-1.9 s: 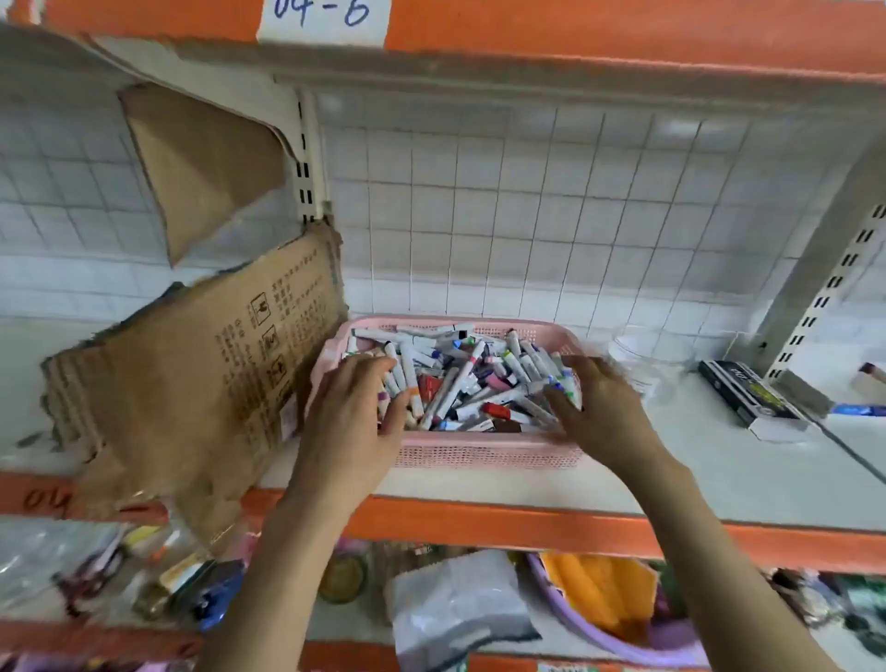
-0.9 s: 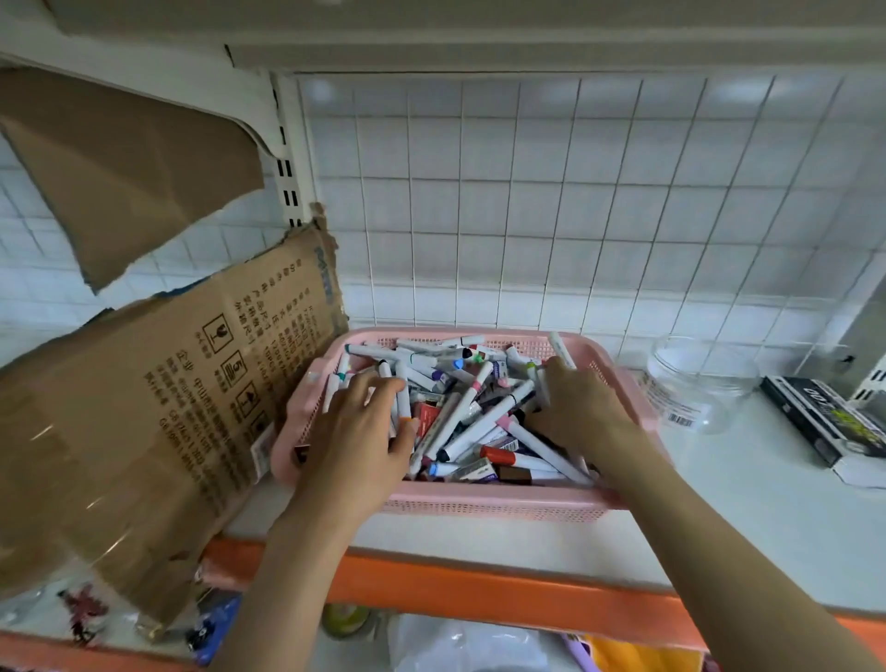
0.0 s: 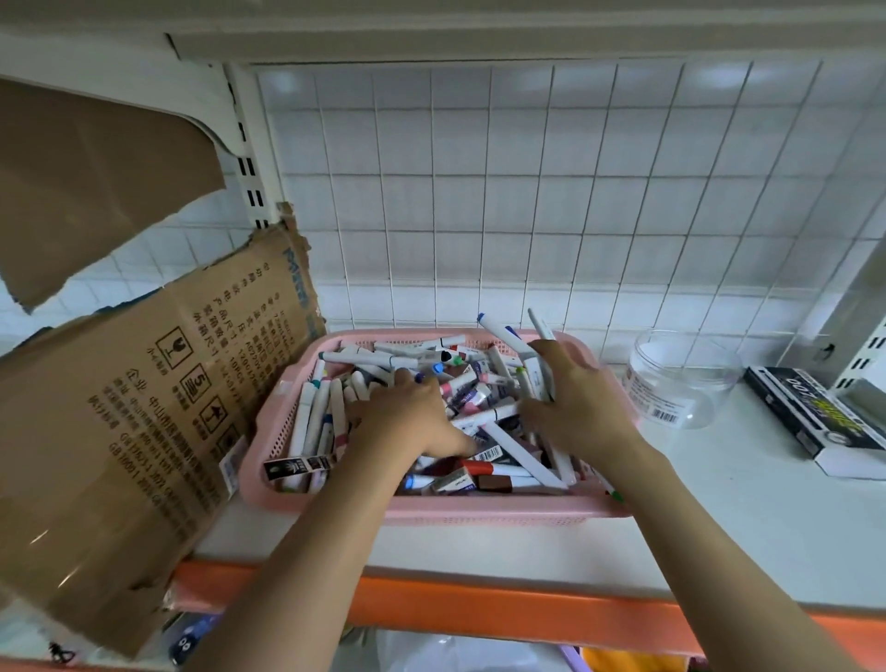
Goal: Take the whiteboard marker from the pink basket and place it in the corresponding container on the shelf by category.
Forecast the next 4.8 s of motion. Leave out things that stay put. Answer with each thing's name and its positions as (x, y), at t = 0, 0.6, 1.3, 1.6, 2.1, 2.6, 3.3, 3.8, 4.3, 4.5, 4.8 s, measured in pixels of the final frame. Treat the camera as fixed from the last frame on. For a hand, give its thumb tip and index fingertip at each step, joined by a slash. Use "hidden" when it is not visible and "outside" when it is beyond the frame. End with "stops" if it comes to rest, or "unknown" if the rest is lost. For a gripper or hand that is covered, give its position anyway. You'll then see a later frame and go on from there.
bunch of white markers with pink, black and red bands: (454, 407) (436, 397) (435, 336) (573, 330) outside outside outside outside outside outside outside
bunch of white markers with blue and green caps: (537, 377) (553, 364) (550, 293) (785, 321) outside outside outside outside outside outside outside
red-sleeved eraser: hidden hidden hidden (589, 394) outside outside outside outside outside outside outside
blue and white eraser: hidden hidden hidden (638, 366) outside outside outside outside outside outside outside
left hand: (470, 445)/(430, 371) (437, 419)/(421, 381) (457, 346)/(432, 321) (603, 342)/(577, 327) outside outside outside outside outside outside outside
right hand: (523, 391)/(527, 334) (512, 390)/(517, 345) (551, 341)/(538, 288) (684, 351)/(672, 296) outside outside outside outside outside outside outside

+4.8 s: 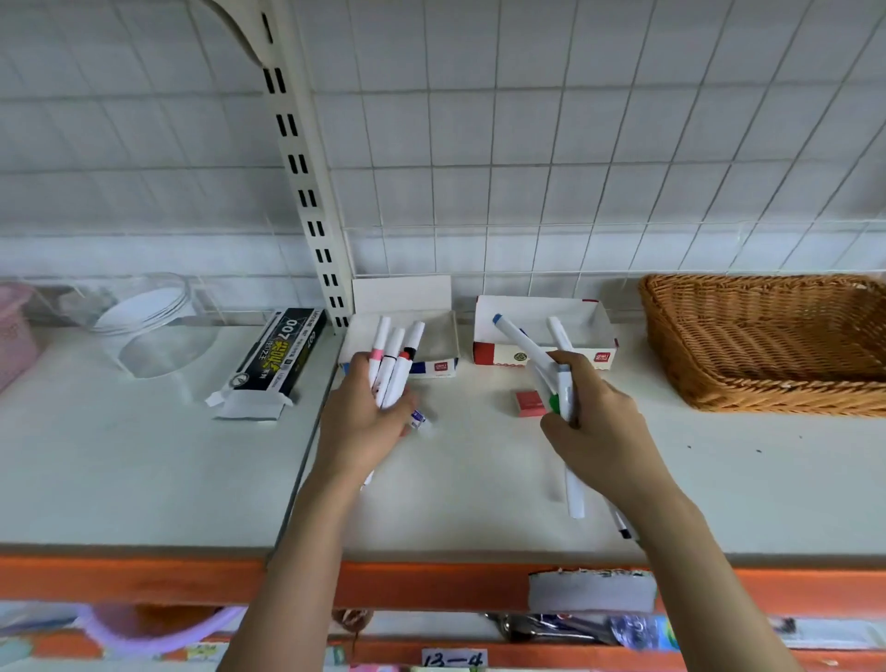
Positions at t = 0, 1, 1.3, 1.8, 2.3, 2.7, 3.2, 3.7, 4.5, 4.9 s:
bunch of white markers with pink, black and red bands: (389, 377) outside outside outside outside outside outside outside hidden hidden
bunch of white markers with blue and green caps: (562, 398) outside outside outside outside outside outside outside hidden hidden
left hand: (409, 393)/(390, 372) outside/(882, 389) outside outside outside outside outside (837, 470)/(808, 444) (309, 465)/(313, 451) (9, 470)/(28, 458)
right hand: (549, 406)/(544, 352) outside outside outside outside outside outside outside (474, 462)/(467, 443) (179, 465)/(194, 446)

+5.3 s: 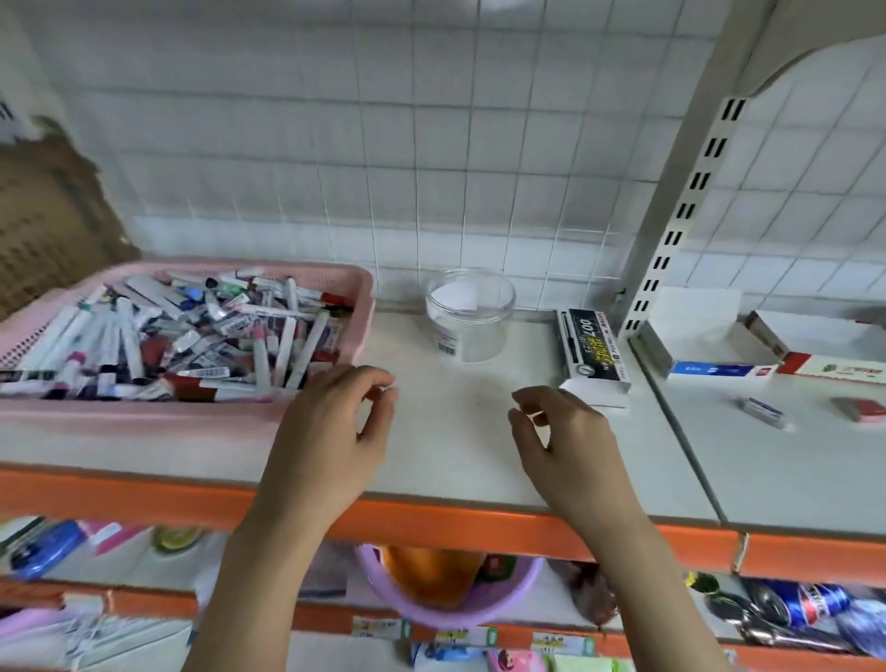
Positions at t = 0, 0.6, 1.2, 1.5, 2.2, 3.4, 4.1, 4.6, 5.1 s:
bunch of white markers with black ends: hidden (142, 295) (142, 295) (142, 295) (142, 295) (158, 310) (117, 264) (224, 225) (516, 371)
bunch of markers with pink and lime caps: (284, 353) (284, 353) (260, 348) (276, 346) (269, 338) (286, 333) (273, 315) (376, 287) (655, 429)
red-sleeved eraser: hidden hidden hidden hidden hidden hidden hidden (303, 274) (608, 421)
long black and white pen refill packet: hidden outside outside outside outside outside outside (83, 226) (569, 377)
left hand: (388, 393)/(390, 387) (121, 335)/(127, 323) (124, 334)/(142, 313) (125, 330)/(141, 311) (156, 357)/(121, 287) (130, 337)/(155, 280) (108, 296)/(112, 234) (219, 258)/(221, 191) (528, 394)/(547, 354)
right hand: (514, 411)/(509, 394) (221, 326)/(277, 320) (231, 366)/(279, 312) (250, 363)/(282, 312) (260, 351)/(267, 331) (267, 351)/(270, 324) (242, 324)/(258, 311) (340, 288)/(336, 277) (622, 437)/(618, 422)

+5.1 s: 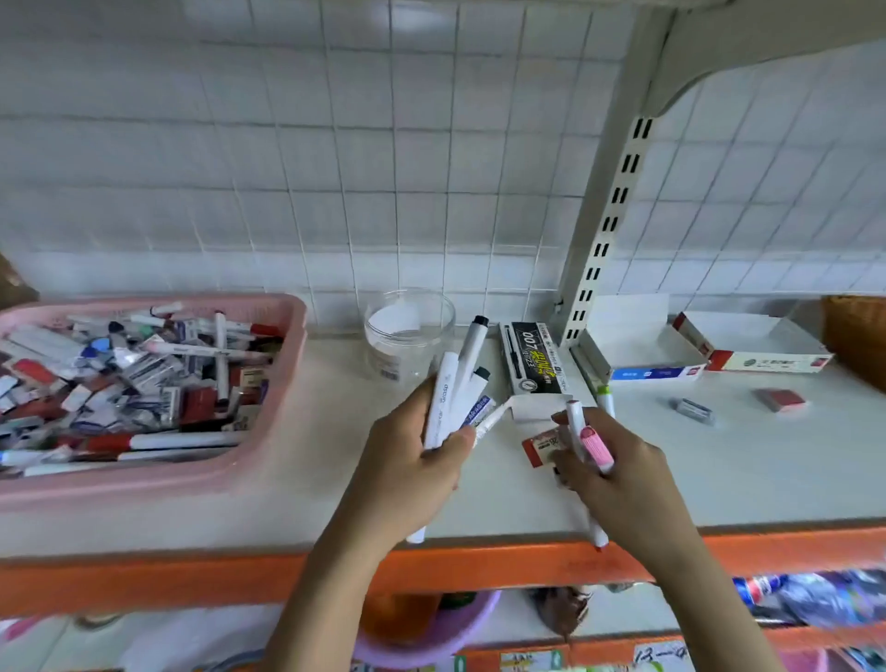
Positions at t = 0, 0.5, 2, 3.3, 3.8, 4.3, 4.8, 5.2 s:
bunch of white markers with black ends: (450, 402) (583, 412) (724, 387) (626, 395) outside outside outside outside
bunch of markers with pink and lime caps: (592, 446) (763, 445) (849, 380) (808, 380) outside outside outside outside
red-sleeved eraser: (544, 446) (693, 440) (768, 388) hidden (761, 381) stops
blue and white eraser: (478, 412) (608, 425) hidden (709, 436) stops
long black and white pen refill packet: (487, 420) (619, 440) (762, 428) (677, 436) outside outside outside outside
left hand: (464, 425)/(479, 383) (610, 429)/(616, 391) (773, 398)/(766, 401) (688, 410)/(668, 400) outside outside outside outside
right hand: (562, 457)/(556, 443) (722, 451)/(717, 434) (819, 392)/(807, 382) (773, 387)/(735, 362) outside outside outside outside

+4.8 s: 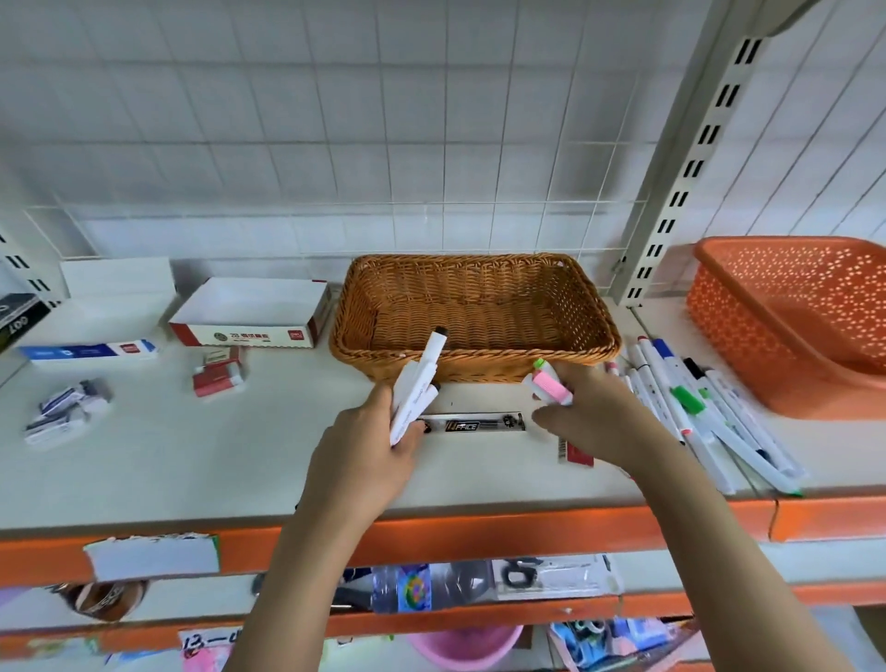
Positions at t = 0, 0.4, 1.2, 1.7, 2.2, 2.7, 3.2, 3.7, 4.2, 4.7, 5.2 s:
bunch of white markers with black ends: (414, 391) (552, 400) (604, 398) (608, 407) (600, 418) (600, 418) (600, 418) hidden hidden hidden hidden
bunch of markers with pink and lime caps: (552, 388) (689, 376) (705, 382) (718, 388) (751, 406) (751, 406) hidden hidden hidden hidden hidden
long black and white pen refill packet: (450, 423) (428, 425) (428, 425) (428, 425) (428, 425) (428, 425) (428, 425) (428, 425) hidden hidden hidden
red-sleeved eraser: (577, 452) (676, 428) (681, 419) (681, 419) (688, 417) (457, 435) (224, 416) (196, 406) (196, 406) hidden hidden
left hand: (423, 413)/(404, 383) (569, 421)/(560, 398) (643, 392)/(614, 340) (662, 381)/(635, 362) (613, 417)/(601, 396) (340, 456)/(350, 440) (86, 472)/(101, 464) outside outside outside outside
right hand: (539, 410)/(543, 399) (641, 374)/(640, 369) (667, 360)/(681, 331) (724, 377)/(700, 370) (675, 416)/(691, 391) (444, 453)/(441, 436) (214, 428)/(206, 409) (89, 421)/(92, 421) outside outside outside

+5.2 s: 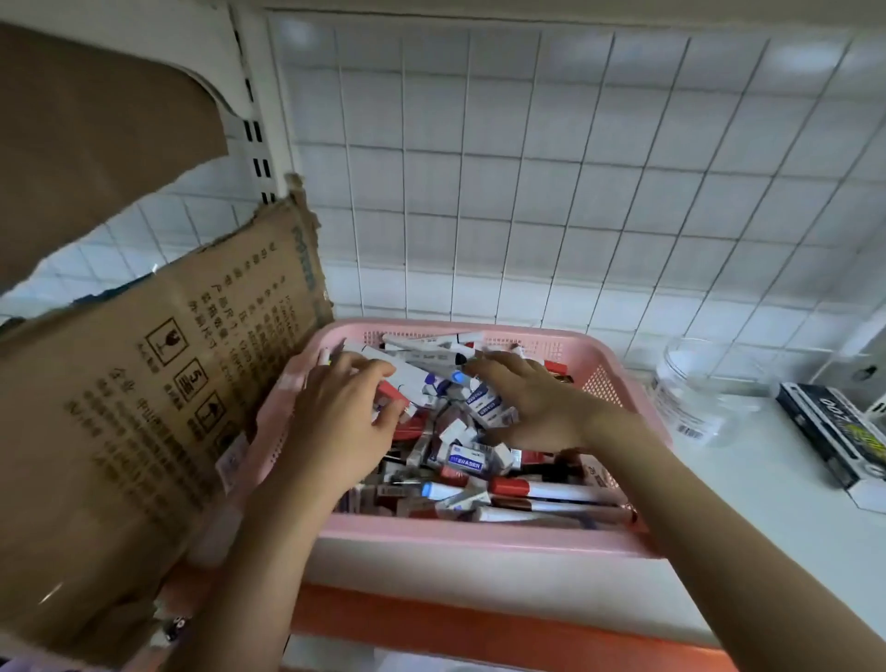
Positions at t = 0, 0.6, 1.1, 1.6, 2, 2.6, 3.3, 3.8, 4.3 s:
bunch of white markers with blue ends: (399, 374) (410, 361) (409, 376) (407, 391) (423, 396) (425, 401) (421, 403) (441, 389) (422, 368)
handful of small sleeved erasers: hidden hidden hidden (504, 403) (503, 404) (514, 412) (532, 406) (529, 420) (519, 395)
left hand: (397, 395)/(390, 361) (405, 419)/(430, 366) (429, 380)/(386, 337) (415, 412)/(371, 340) (446, 404)/(415, 338) (470, 403)/(439, 348) (464, 375)/(451, 354) (460, 399)/(453, 381) (462, 346)/(451, 316)
right hand: (479, 435)/(462, 355) (474, 428)/(451, 365) (450, 425)/(447, 386) (507, 423)/(483, 379) (499, 427)/(487, 380) (503, 440)/(495, 405) (518, 428)/(507, 387) (514, 443)/(500, 405) (498, 415)/(491, 379)

